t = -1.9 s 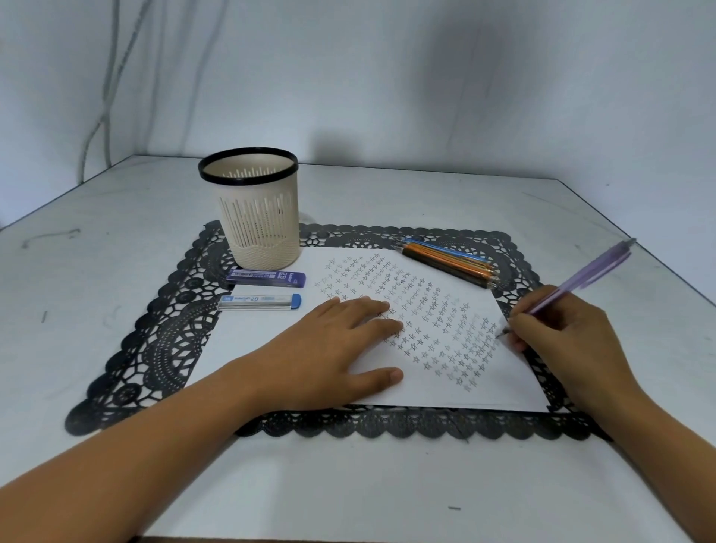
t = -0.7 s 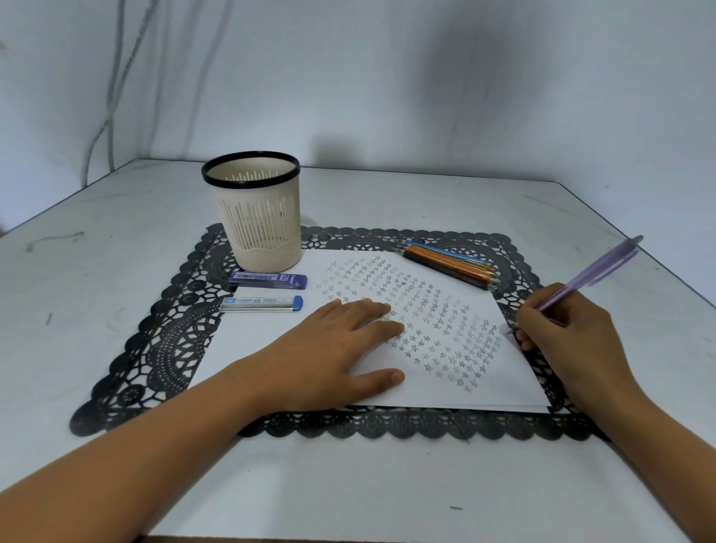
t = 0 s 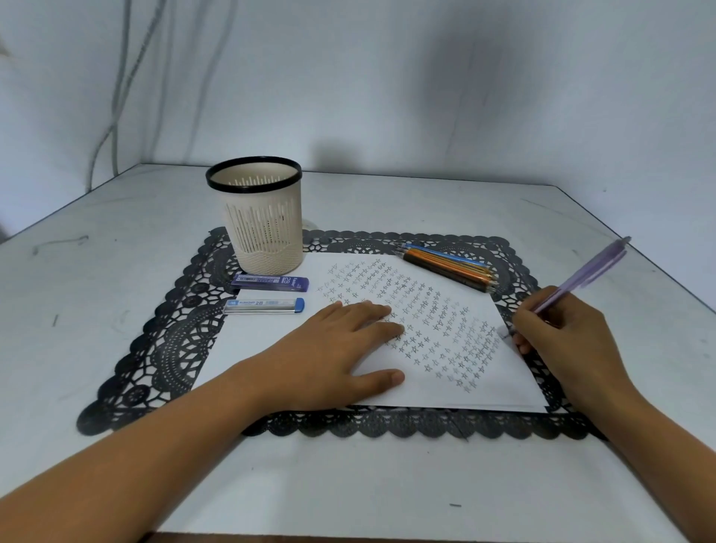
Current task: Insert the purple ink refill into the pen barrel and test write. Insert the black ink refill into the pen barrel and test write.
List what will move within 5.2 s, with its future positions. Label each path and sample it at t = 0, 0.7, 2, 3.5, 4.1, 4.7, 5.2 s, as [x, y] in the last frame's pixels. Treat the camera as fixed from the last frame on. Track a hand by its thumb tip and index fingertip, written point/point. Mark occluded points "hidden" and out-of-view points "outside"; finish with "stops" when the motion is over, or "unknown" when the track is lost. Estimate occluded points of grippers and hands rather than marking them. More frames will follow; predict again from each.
purple mechanical pencil: [571, 286] [518, 240] [439, 277] [439, 195] [320, 244] stops
black mechanical pencil: [445, 273] [445, 273] [445, 273] [445, 273] [445, 273] [432, 266] [423, 261]
left hand: [406, 376]/[409, 322] [397, 337]/[404, 299] [395, 330]/[403, 321] [373, 303]/[371, 274] [393, 362]/[399, 310] stops
right hand: [513, 313]/[511, 316] [467, 267]/[454, 264] [482, 224]/[462, 264] [469, 178]/[454, 184] [314, 265]/[317, 253] [331, 246]/[336, 241] [434, 265]/[435, 254]

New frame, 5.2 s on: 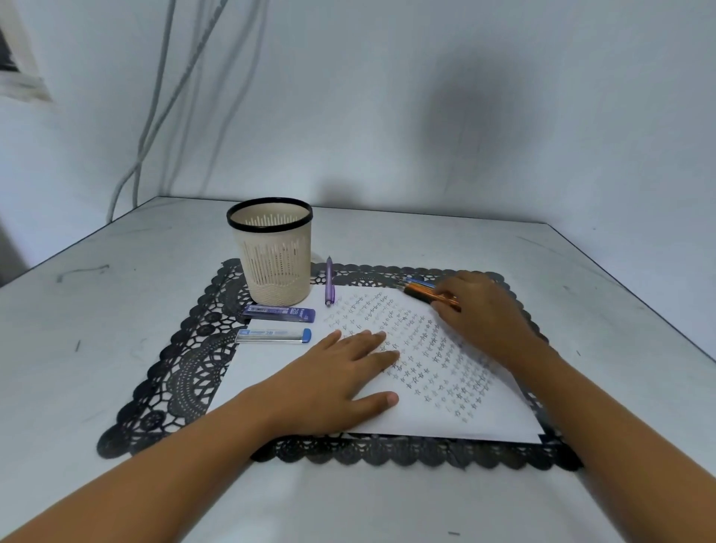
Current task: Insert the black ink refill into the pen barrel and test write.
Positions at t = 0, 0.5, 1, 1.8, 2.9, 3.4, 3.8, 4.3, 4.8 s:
black mechanical pencil: [423, 297] [430, 304] [397, 321] [389, 310] [389, 316] [393, 346] [391, 346] [393, 354] [394, 356]
small silver pencil end cap: hidden hidden hidden [438, 295] hidden hidden hidden [434, 326] [434, 326]
left hand: [397, 392]/[405, 343] [397, 392]/[406, 344] [373, 337]/[380, 296] [357, 317]/[368, 314] [361, 320]/[371, 314] [375, 342]/[386, 332] [376, 345]/[386, 332] [379, 354]/[389, 338] [384, 348]/[388, 329]
right hand: [433, 299]/[434, 288] [436, 303]/[439, 297] [405, 321]/[408, 325] [440, 277]/[426, 277] [454, 272]/[456, 308] [434, 316]/[425, 308] [432, 326]/[423, 316] [431, 326]/[423, 314] [430, 320]/[425, 307]

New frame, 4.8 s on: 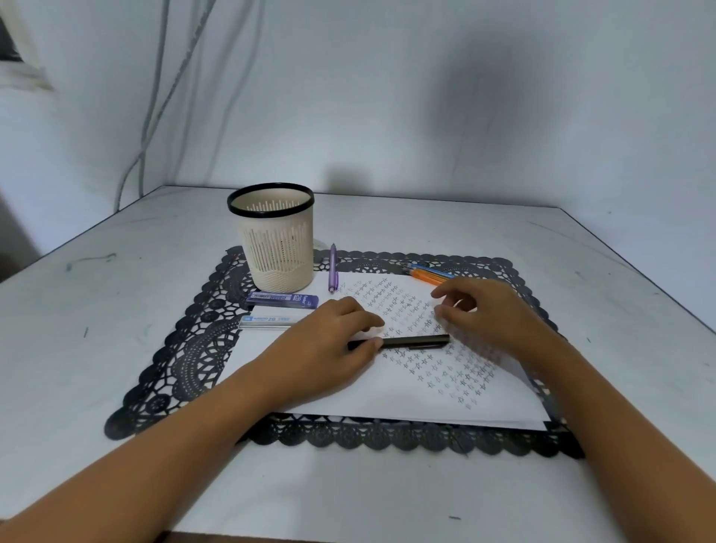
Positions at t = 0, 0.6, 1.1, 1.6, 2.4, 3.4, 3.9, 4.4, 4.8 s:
clear lead refill case with blue cap: [272, 321] [281, 324] [311, 306] [396, 285] [385, 285] [383, 289] [376, 290] [368, 287] [372, 292]
thin pencil lead refill: hidden hidden hidden hidden hidden hidden [410, 296] [432, 299] [420, 318]
left hand: [385, 334]/[391, 315] [285, 318]/[292, 296] [310, 306]/[318, 288] [390, 288]/[398, 273] [355, 298]/[376, 271] [345, 302]/[372, 276] [357, 299]/[366, 285] [349, 294]/[359, 275] [353, 299]/[363, 280]
right hand: [434, 306]/[429, 293] [440, 295]/[436, 286] [430, 276]/[420, 269] [425, 270]/[413, 268] [411, 294]/[402, 296] [404, 303]/[402, 307] [425, 289]/[422, 300] [451, 289]/[451, 301] [438, 322]/[440, 324]

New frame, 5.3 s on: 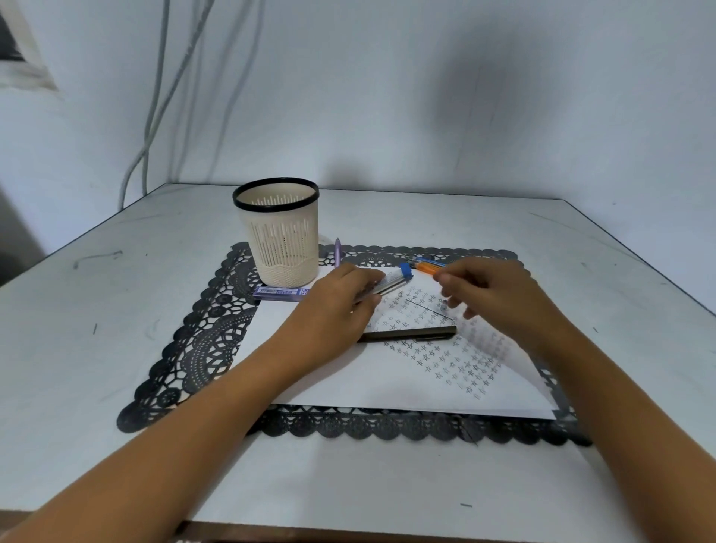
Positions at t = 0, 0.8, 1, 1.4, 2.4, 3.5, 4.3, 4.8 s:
black mechanical pencil: [403, 334] [403, 334] [403, 334] [403, 334] [403, 334] [406, 331] [375, 307] [374, 306]
clear lead refill case with blue cap: [386, 283] [414, 308] [417, 311] [416, 305] [286, 314] [264, 312] stops
thin pencil lead refill: [430, 310] [430, 310] [430, 310] [430, 310] [430, 310] [430, 310] [421, 309] [431, 275]
left hand: [378, 290]/[384, 268] [416, 313]/[432, 313] [418, 318]/[434, 315] [419, 310]/[415, 299] [287, 312]/[296, 300] [405, 325]/[410, 316] [371, 308]/[374, 306] [370, 305]/[376, 305]
right hand: [439, 275]/[430, 273] [423, 272]/[392, 272] [433, 278]/[391, 273] [439, 277]/[404, 269] [433, 293]/[428, 293] [431, 296]/[427, 296] [428, 294]/[431, 302] [440, 276]/[438, 284]

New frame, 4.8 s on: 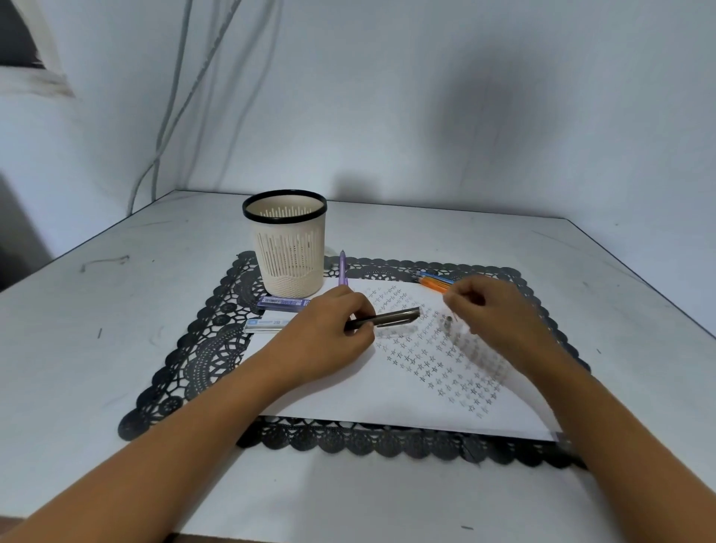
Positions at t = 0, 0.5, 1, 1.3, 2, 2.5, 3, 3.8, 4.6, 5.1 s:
black mechanical pencil: [378, 320] [383, 318] [381, 310] stops
left hand: [374, 319]/[379, 319] [379, 318]/[385, 317] [382, 310]/[389, 311] stops
right hand: [444, 292]/[442, 301] [445, 292]/[434, 281] [440, 283]/[437, 278] [440, 282]/[436, 279] [440, 282]/[438, 278] [440, 281]/[437, 277] [441, 287]/[433, 281] [417, 295]/[410, 285] [443, 273]/[435, 274] [440, 281]/[436, 279]

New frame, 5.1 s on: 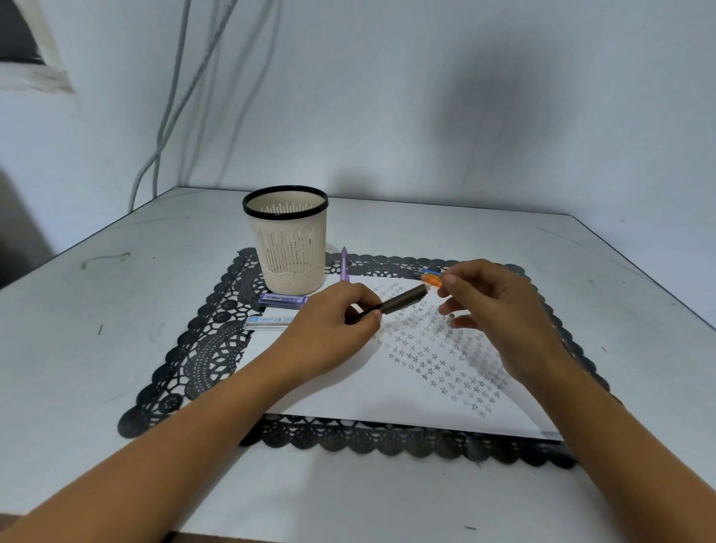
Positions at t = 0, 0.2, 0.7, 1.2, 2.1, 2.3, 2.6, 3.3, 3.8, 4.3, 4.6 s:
black mechanical pencil: [384, 306] [383, 306] [384, 304] [379, 304] [386, 308] [385, 310] [386, 310] [422, 304] [482, 306] stops
small silver pencil end cap: [451, 317] [451, 317] [451, 317] [451, 317] [433, 290] [431, 294] [430, 297] [459, 266] [536, 257] [540, 259] [541, 260]
left hand: [383, 307]/[390, 307] [383, 307]/[391, 306] [383, 306]/[390, 306] [381, 303]/[386, 303] [386, 311]/[391, 309] [384, 313]/[390, 310] [384, 313]/[389, 311] [404, 325]/[404, 302] [415, 371]/[420, 326] stops
right hand: [443, 278]/[438, 276] [446, 275]/[440, 273] [432, 282]/[425, 275] [452, 279]/[442, 262] [437, 291]/[429, 277] [433, 296]/[427, 281] [428, 298]/[423, 285] [438, 278]/[428, 279] [537, 247]/[508, 281] [537, 251]/[515, 285] [539, 251]/[516, 286]

